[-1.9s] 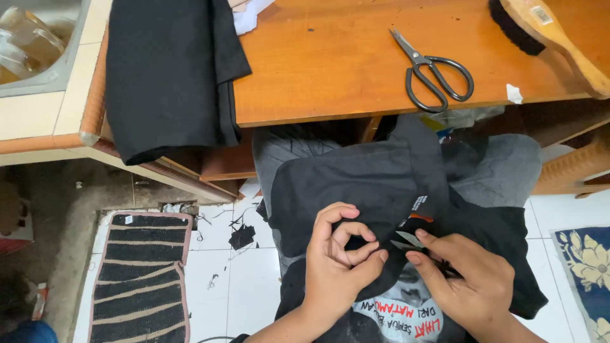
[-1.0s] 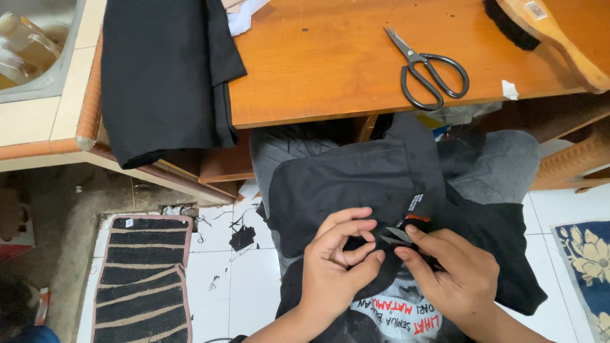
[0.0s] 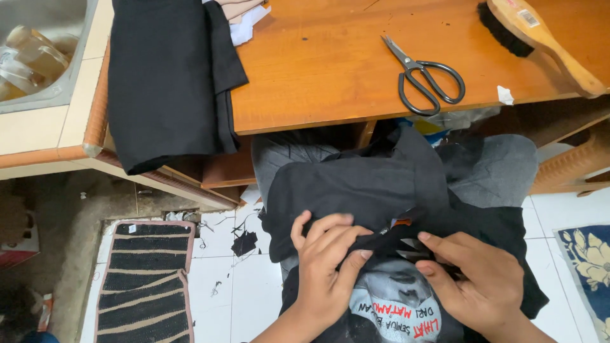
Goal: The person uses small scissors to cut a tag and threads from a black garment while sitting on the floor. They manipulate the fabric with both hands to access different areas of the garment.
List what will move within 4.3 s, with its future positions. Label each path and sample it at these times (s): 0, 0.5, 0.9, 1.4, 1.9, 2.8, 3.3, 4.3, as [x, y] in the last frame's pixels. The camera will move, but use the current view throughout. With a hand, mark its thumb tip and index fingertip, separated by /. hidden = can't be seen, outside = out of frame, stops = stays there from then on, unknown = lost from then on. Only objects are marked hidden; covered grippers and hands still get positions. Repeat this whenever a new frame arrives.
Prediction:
small black thread snips: [427, 254] [419, 267] [415, 268] [413, 269] [413, 268] [411, 266] [420, 264] [410, 264]
left hand: [368, 246]/[371, 238] [380, 271]/[389, 270] [375, 269]/[389, 273] [369, 267]/[388, 271] [374, 266]/[389, 270] [369, 270]/[388, 275] [379, 269]/[385, 268] [380, 271]/[384, 271]
right hand: [422, 262]/[425, 235] [409, 271]/[395, 255] [408, 271]/[397, 252] [405, 269]/[395, 259] [406, 270]/[397, 254] [402, 270]/[395, 259] [411, 265]/[402, 249] [403, 266]/[398, 258]

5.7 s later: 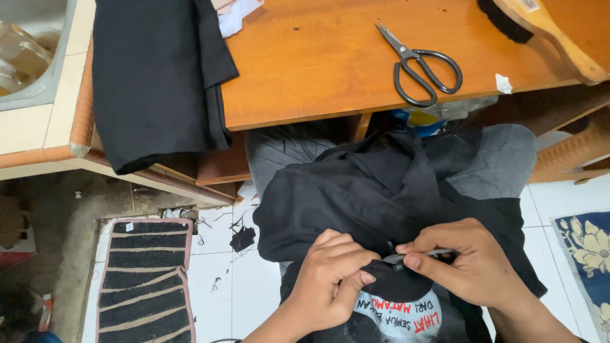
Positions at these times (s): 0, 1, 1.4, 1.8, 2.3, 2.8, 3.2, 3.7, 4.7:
small black thread snips: [416, 255] [420, 225] [411, 245] [414, 263] [409, 263] [410, 266] [409, 266] [411, 263] [410, 259]
left hand: [373, 267]/[380, 267] [359, 266]/[385, 272] [362, 263]/[394, 265] [378, 272]/[378, 267] [380, 274]/[378, 268] [379, 269]/[378, 267] [379, 270]/[379, 267] [378, 269]/[376, 266] [376, 265]/[381, 262]
right hand: [404, 256]/[411, 266] [392, 226]/[403, 232] [381, 251]/[388, 253] [406, 266]/[400, 241] [396, 266]/[391, 242] [395, 268]/[395, 243] [393, 268]/[393, 244] [398, 267]/[397, 241] [396, 264]/[389, 245]

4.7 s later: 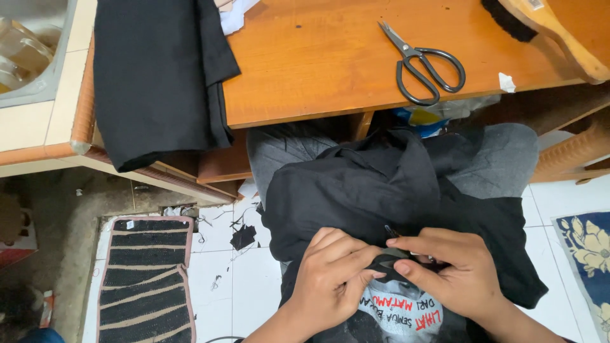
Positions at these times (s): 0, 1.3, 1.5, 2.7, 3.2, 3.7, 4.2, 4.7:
left hand: [378, 262]/[382, 259] [382, 262]/[383, 252] [386, 267]/[383, 247] [381, 263]/[378, 251] [380, 260]/[376, 255] [375, 257]/[375, 253] [378, 264]/[369, 260] [387, 271]/[372, 267]
right hand: [398, 262]/[391, 242] [397, 257]/[393, 237] [397, 259]/[394, 237] [391, 271]/[394, 242] [391, 272]/[394, 249] [389, 270]/[392, 249] [396, 270]/[391, 242] [408, 274]/[386, 240]

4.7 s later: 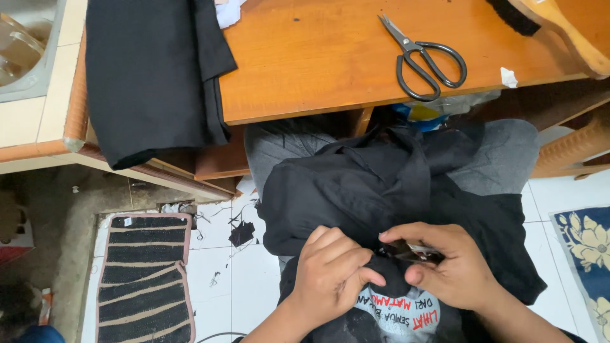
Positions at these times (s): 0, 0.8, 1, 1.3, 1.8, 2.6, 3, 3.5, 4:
small black thread snips: [416, 252] [426, 252] [424, 251] [409, 260] [399, 260] [398, 260] [400, 259] [428, 239] [428, 245]
left hand: [385, 271]/[370, 266] [391, 276]/[368, 267] [391, 274]/[367, 266] [389, 276]/[368, 267] [390, 276]/[369, 267] [392, 275]/[367, 267] [392, 276]/[368, 268] [383, 269]/[386, 264] [376, 267]/[373, 270]
right hand: [407, 274]/[385, 239] [397, 260]/[393, 257] [414, 271]/[398, 235] [413, 274]/[402, 259] [394, 264]/[404, 257] [398, 251]/[407, 261] [399, 242]/[430, 268] [453, 236]/[418, 247] [387, 278]/[426, 253]

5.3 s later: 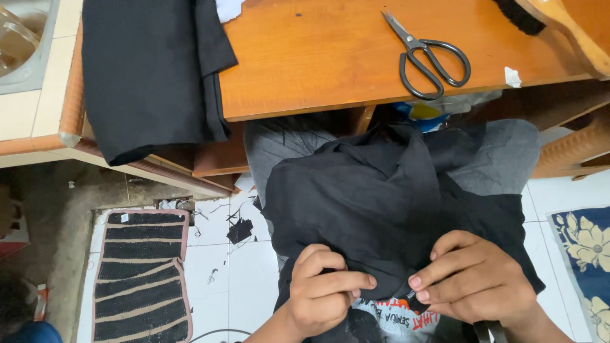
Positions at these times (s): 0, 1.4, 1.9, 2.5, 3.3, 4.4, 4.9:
black garment with tag: [383, 210] [382, 214] [382, 223] [399, 156] [387, 80] [382, 46] [376, 48]
small black thread snips: [488, 330] [471, 282] [458, 308] [475, 85] [442, 75] [469, 19] outside
left hand: [356, 278]/[337, 303] [365, 283]/[363, 287] [371, 331]/[359, 328] [358, 79]/[363, 109] [364, 23]/[371, 52] outside/[338, 10] outside
right hand: [414, 300]/[438, 311] [452, 325]/[459, 278] [436, 289]/[451, 280] [450, 72]/[467, 104] [414, 81]/[429, 90] [436, 29]/[456, 36] [436, 14]/[475, 16]

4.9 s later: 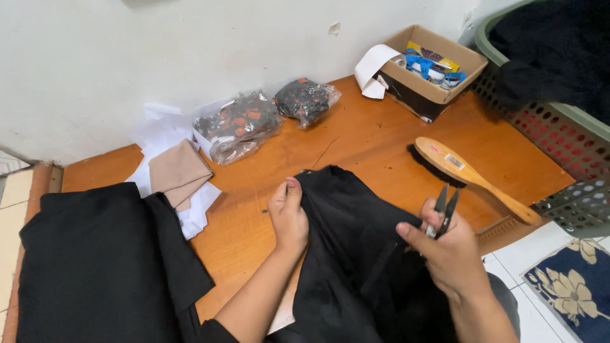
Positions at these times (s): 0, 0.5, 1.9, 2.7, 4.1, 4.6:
black garment with tag: [357, 262] [367, 237] [353, 224] [360, 237] [361, 229] [358, 235]
small black thread snips: [442, 212] [414, 170] [381, 201] [378, 214] [394, 206] [398, 218]
left hand: [289, 177]/[298, 202] [401, 244]/[389, 155] [347, 192]/[352, 195] [349, 194]/[351, 192] [352, 196]/[356, 195] [373, 211]/[374, 206]
right hand: [399, 225]/[434, 229] [376, 193]/[406, 191] [390, 186]/[380, 214] [380, 216]/[366, 212] [398, 210]/[378, 206] [373, 223]/[372, 218]

